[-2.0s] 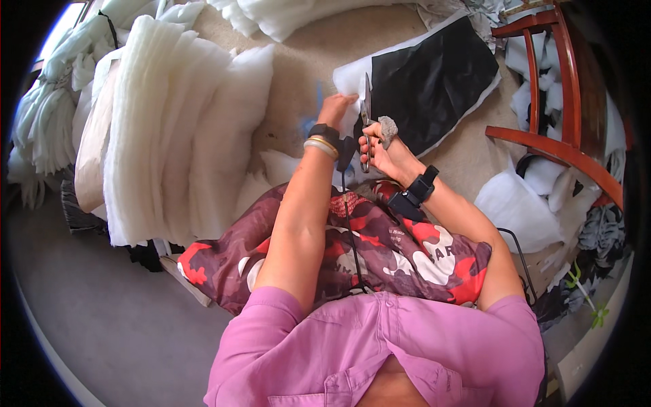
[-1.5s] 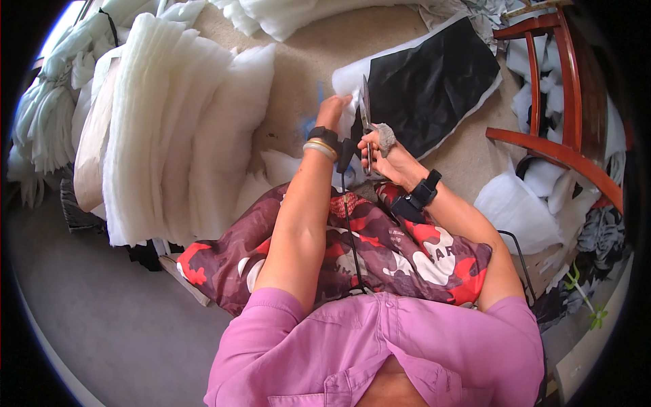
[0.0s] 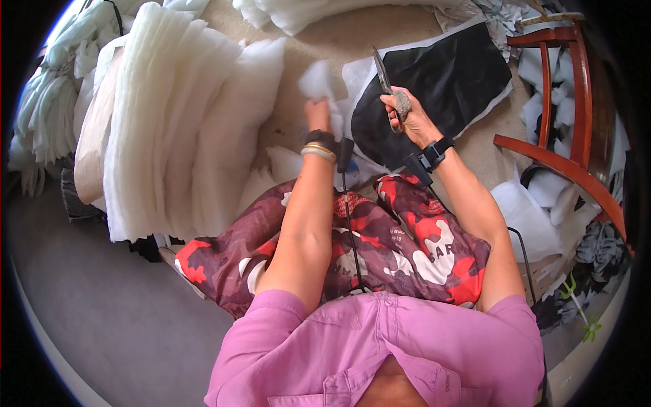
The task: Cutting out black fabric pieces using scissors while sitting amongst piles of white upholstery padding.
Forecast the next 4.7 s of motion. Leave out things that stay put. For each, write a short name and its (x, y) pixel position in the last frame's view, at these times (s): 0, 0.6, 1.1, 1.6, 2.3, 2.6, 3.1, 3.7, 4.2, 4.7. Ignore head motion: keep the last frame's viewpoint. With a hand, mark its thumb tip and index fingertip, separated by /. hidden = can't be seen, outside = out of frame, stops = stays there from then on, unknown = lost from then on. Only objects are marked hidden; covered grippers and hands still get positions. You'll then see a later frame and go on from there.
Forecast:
scissors with cloth-wrapped handle: (388, 90) (381, 116) (378, 127) (374, 137) (369, 160) (365, 156) (367, 148) (366, 141) (377, 124) (380, 112)
small white padding offcut: (318, 81) (308, 89) (308, 89) (310, 92) (324, 81) stops
left hand: (327, 98)/(324, 98) (328, 120)/(314, 98) (351, 141)/(348, 132) (325, 120)/(316, 113) (348, 116)/(345, 116) (354, 111)/(349, 107) (357, 110)/(349, 102) (356, 113)/(350, 101) (358, 115)/(354, 104) (354, 120)/(356, 110)
right hand: (386, 97)/(389, 91) (391, 135)/(384, 121) (385, 144)/(381, 131) (383, 152)/(380, 141) (378, 178)/(373, 165) (367, 170)/(365, 163) (364, 154)/(363, 155) (361, 150)/(360, 153) (369, 130)/(369, 133) (374, 116)/(373, 119)

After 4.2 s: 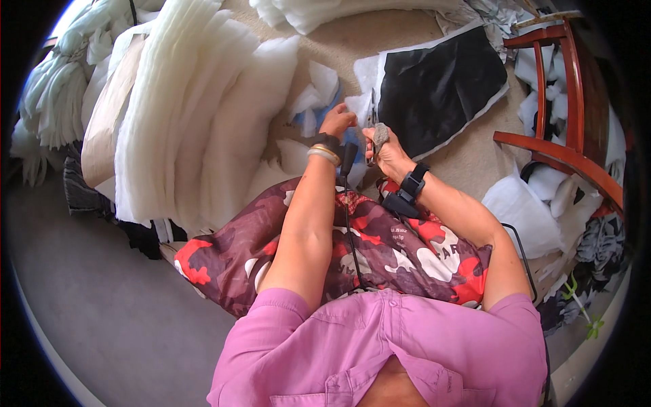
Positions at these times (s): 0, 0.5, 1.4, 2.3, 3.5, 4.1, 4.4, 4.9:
scissors with cloth-wrapped handle: (373, 124) (376, 112) (384, 98) (389, 92) (358, 132) (347, 124) (348, 135) (355, 134)
black fabric pattern piece: (439, 89) (439, 89) (439, 89) (439, 89) (444, 93) (456, 105) (464, 105) (445, 92)
white padding sheet, sleeve-shaped: (433, 89) (435, 87) (437, 84) (436, 86) (442, 96) (451, 111) (460, 106) (440, 91)
white padding offcut strip: hidden (360, 108) (359, 108) (336, 127) hidden hidden hidden hidden
left hand: (355, 117)/(351, 106) (351, 121)/(353, 111) (345, 124)/(345, 123) (327, 147)/(324, 146) (353, 111)/(354, 113) (352, 96)/(352, 95) (352, 107)/(352, 104) (360, 111)/(357, 109)
right hand: (366, 129)/(366, 133) (370, 116)/(370, 119) (376, 105)/(377, 111) (384, 100)/(386, 91) (454, 108)/(455, 114) (458, 99)/(450, 93) (463, 99)/(468, 98) (452, 119)/(463, 132)

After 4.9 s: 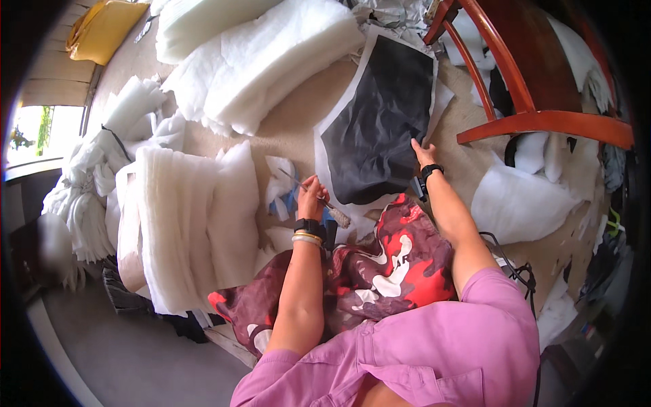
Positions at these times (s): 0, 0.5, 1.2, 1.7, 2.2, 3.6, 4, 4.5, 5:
scissors with cloth-wrapped handle: (318, 198) (322, 199) (278, 181) (304, 169) (310, 162) (280, 173) (270, 167) (294, 187) (344, 225)
black fabric pattern piece: (378, 124) (372, 119) (335, 124) (338, 155) (335, 151) (297, 154) (287, 151) (267, 192) (307, 308)
white padding sheet, sleeve-shaped: (374, 126) (370, 124) (432, 166) (565, 193) (539, 180) stops
white padding sheet with jagged end: (280, 59) (280, 59) (280, 59) (280, 59) (280, 59) (280, 59) (257, 53) (255, 46) (302, 128)
left hand: (314, 179)/(313, 177) (324, 183)/(317, 179) (268, 160)/(269, 163) (300, 155)/(297, 157) (319, 151)/(316, 154) (293, 165)/(297, 163) (285, 159)/(287, 158) (317, 182)/(324, 173) (360, 252)/(371, 238)
right hand: (406, 140)/(427, 144) (405, 128)/(394, 138) (467, 141)/(456, 143) (593, 194)/(582, 184) (504, 157)/(501, 158) (281, 75)/(292, 79) (269, 56)/(272, 59) (288, 0)/(283, 7) (344, 54)/(334, 64)

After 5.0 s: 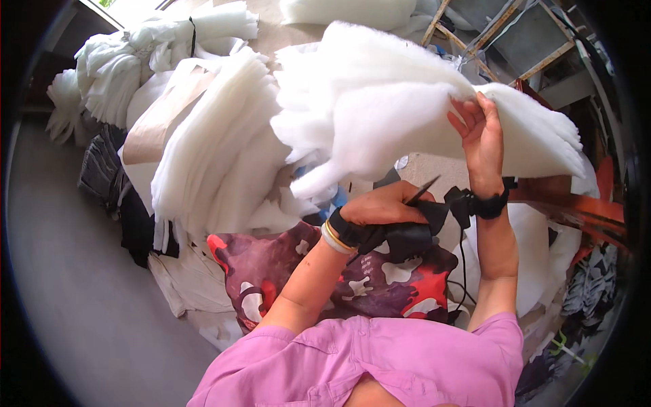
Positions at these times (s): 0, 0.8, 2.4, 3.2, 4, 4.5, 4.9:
scissors with cloth-wrapped handle: (417, 196) (359, 150) (298, 162) (304, 171) (308, 174) (305, 164) (301, 162)
black fabric pattern piece: (405, 226) (371, 191) (442, 126) (369, 152) (360, 150) (395, 149) (388, 166)
white padding sheet with jagged end: (427, 117) (383, 164) stops
left hand: (420, 222)/(430, 217) (375, 163)/(376, 162) (306, 159)/(306, 160) (327, 169)/(320, 172) (315, 179)/(315, 169) (318, 159)/(317, 162) (315, 163)/(314, 167)
right hand: (480, 95)/(471, 96) (386, 189)/(377, 182) (510, 114)/(498, 102) (390, 185)/(384, 174) (397, 133)/(400, 136) (449, 173)/(450, 175) (424, 198)/(424, 201)

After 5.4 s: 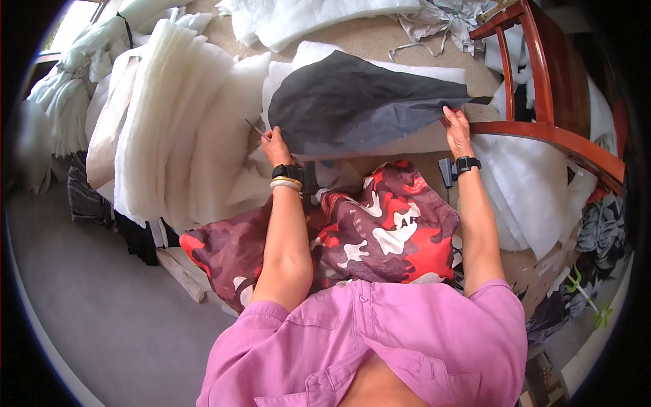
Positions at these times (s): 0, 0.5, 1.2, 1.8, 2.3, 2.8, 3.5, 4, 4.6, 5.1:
scissors with cloth-wrapped handle: (263, 135) (266, 144) (269, 145) (284, 131) (295, 124) (320, 113) (291, 133) (286, 134) (279, 140) (279, 141)
black fabric pattern piece: (361, 104) (367, 106) (363, 108) (377, 99) (389, 93) (396, 94) (382, 95) (381, 103) (376, 101) (372, 100)
left hand: (277, 126)/(275, 130) (275, 133)/(275, 139) (276, 136)/(256, 142) (300, 121)/(291, 114) (311, 117)/(310, 115) (337, 115)/(331, 114) (302, 131)/(302, 125) (299, 129)/(292, 128) (295, 133)/(291, 136) (294, 133)/(283, 133)
right hand: (445, 111)/(449, 110) (433, 140)/(437, 140) (427, 126)/(420, 130) (454, 125)/(454, 130) (348, 117)/(345, 106) (345, 119)/(352, 108) (373, 95)/(371, 89) (472, 116)/(491, 113) (480, 100)/(481, 99) (477, 98)/(484, 90)

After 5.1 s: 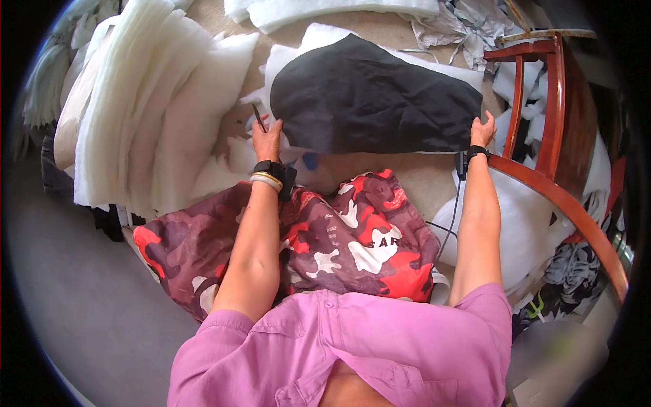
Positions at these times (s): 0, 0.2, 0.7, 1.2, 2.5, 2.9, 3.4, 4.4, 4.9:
scissors with cloth-wrapped handle: (261, 124) (253, 120) (253, 109) (310, 128) (327, 152) (326, 151) (320, 137) (316, 138) (305, 132)
left hand: (279, 119)/(267, 117) (262, 113)/(249, 114) (260, 94)/(266, 92) (288, 100)/(306, 99) (302, 124)/(301, 123) (302, 122)/(302, 120) (304, 122)/(304, 121) (291, 107)/(292, 110) (293, 113)/(292, 112)
right hand: (477, 118)/(485, 112) (447, 100)/(444, 94) (333, 140)/(324, 135) (331, 159)/(327, 132) (331, 183)/(334, 166) (332, 178)/(335, 163) (327, 162)/(326, 147) (325, 157)/(323, 148) (302, 149)/(308, 146)

